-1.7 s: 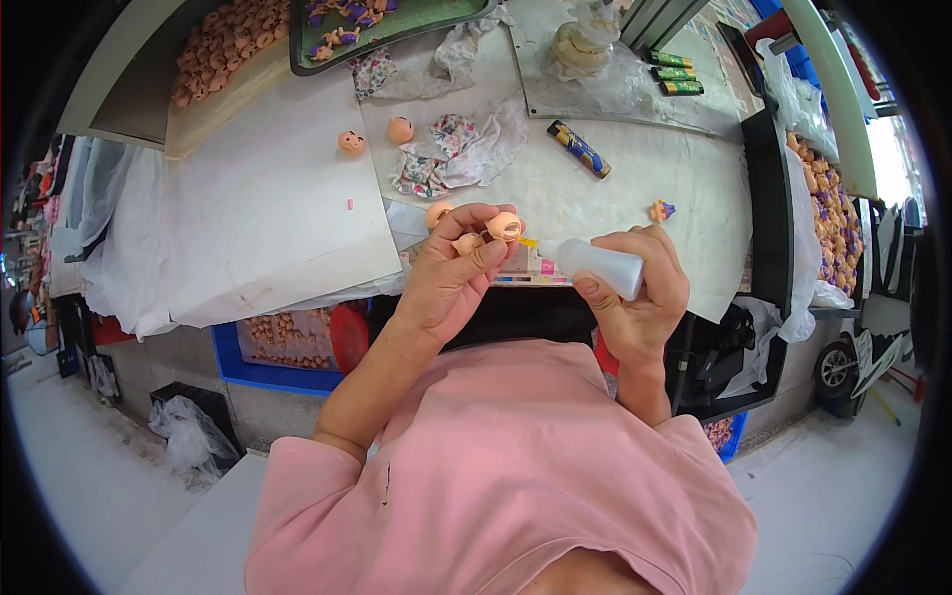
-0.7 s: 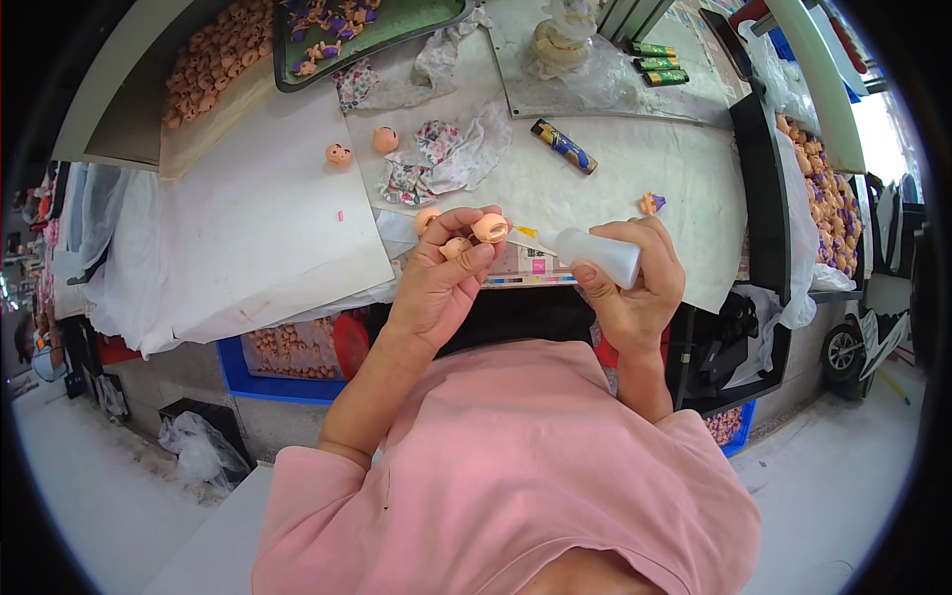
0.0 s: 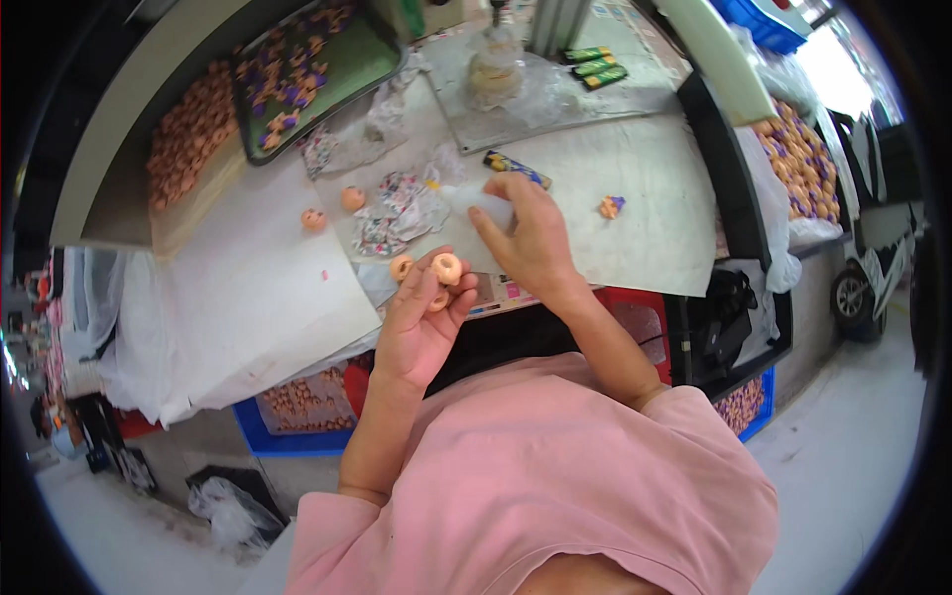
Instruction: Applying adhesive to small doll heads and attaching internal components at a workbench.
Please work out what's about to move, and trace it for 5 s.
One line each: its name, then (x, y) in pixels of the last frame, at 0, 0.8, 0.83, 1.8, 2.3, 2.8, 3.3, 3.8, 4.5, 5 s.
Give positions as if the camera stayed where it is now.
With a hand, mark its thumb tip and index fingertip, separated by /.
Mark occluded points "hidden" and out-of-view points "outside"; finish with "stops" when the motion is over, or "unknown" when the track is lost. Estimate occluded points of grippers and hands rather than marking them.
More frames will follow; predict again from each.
peach doll head: (446, 268) (476, 280) (476, 281) (474, 306) (460, 291) (461, 269) (419, 262) (448, 219) (503, 59) (518, 60)
small purple doll body: (611, 207) (513, 261) (511, 263) (507, 293) (475, 262) (459, 239) (406, 236) (418, 197) (476, 62) (499, 58)
assembled doll with purple outfit: hidden hidden hidden hidden hidden (502, 53) (502, 55) (595, 86) (816, 142) hidden
left hand: (425, 272)/(446, 249) (461, 287)/(473, 258) (461, 287)/(472, 258) (480, 312)/(481, 294) (449, 292)/(455, 282) (448, 273)/(464, 251) (405, 272)/(415, 242) (430, 223)/(443, 196) (514, 65)/(493, 54) (522, 72)/(503, 49)
right hand: (481, 215)/(494, 191) (510, 281)/(502, 252) (508, 283)/(499, 254) (498, 314)/(489, 290) (486, 269)/(467, 245) unknown

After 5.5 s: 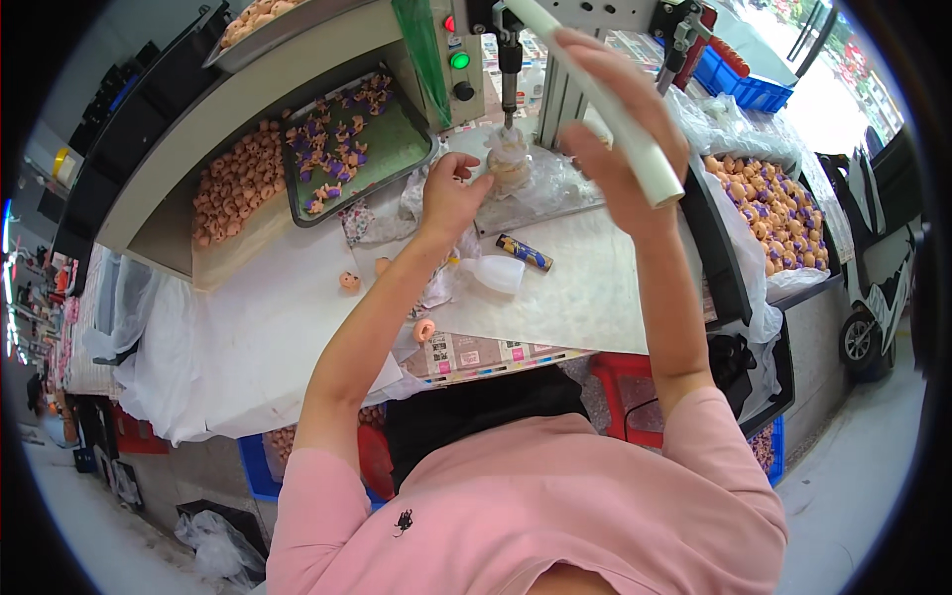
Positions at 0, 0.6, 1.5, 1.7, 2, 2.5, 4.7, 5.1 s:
white glue bottle with yellow nozzle: (495, 274) (492, 273) (540, 318) (537, 319) (533, 320) (542, 326) (450, 272) (450, 272)
peach doll head: hidden (445, 296) (460, 317) (460, 317) (461, 317) (461, 320) (358, 355) (342, 355)
long white press lever: (604, 101) (619, 84) stops
left hand: (490, 182)/(476, 165) (424, 299)/(449, 278) (452, 322)/(455, 302) (453, 321)/(453, 305) (454, 322)/(456, 304) (462, 330)/(454, 309) (355, 369)/(349, 342) (340, 366)/(335, 343)
right hand: (565, 116)/(574, 58) (482, 290)/(487, 262) (493, 335)/(516, 305) (491, 336)/(512, 308) (489, 336)/(510, 308) (501, 338)/(521, 313) (297, 196)/(293, 185) (286, 203)/(285, 187)

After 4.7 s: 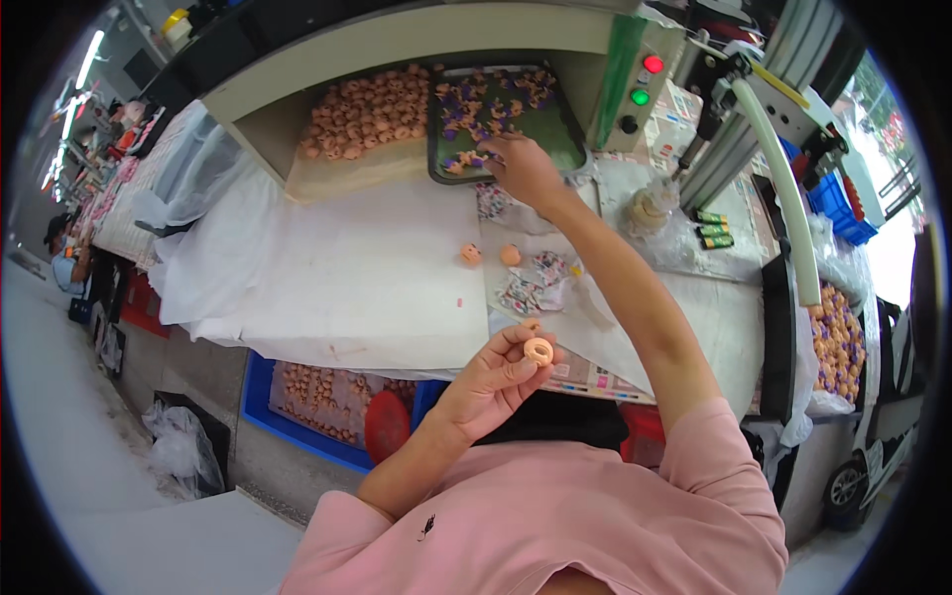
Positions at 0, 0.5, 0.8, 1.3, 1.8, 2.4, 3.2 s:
peach doll head: (538, 351) (515, 344) (556, 348) (585, 362) (582, 360) (592, 369) (597, 364)
small purple doll body: hidden (481, 150) (598, 307) (615, 338) (605, 355) (605, 371) (610, 365)
small purple doll body: (461, 161) (466, 153) (581, 308) (597, 326) stops
left hand: (531, 363)/(532, 335) (510, 354)/(509, 330) (551, 355)/(551, 335) (577, 363)/(583, 348) (573, 360)/(584, 345) (590, 371)/(594, 357) (592, 364)/(597, 354)
right hand: (489, 165)/(487, 151) (473, 165)/(475, 149) (593, 318)/(595, 300) (608, 347)/(609, 332) (605, 370)/(605, 353) (611, 379)/(612, 367) (615, 371)/(614, 361)

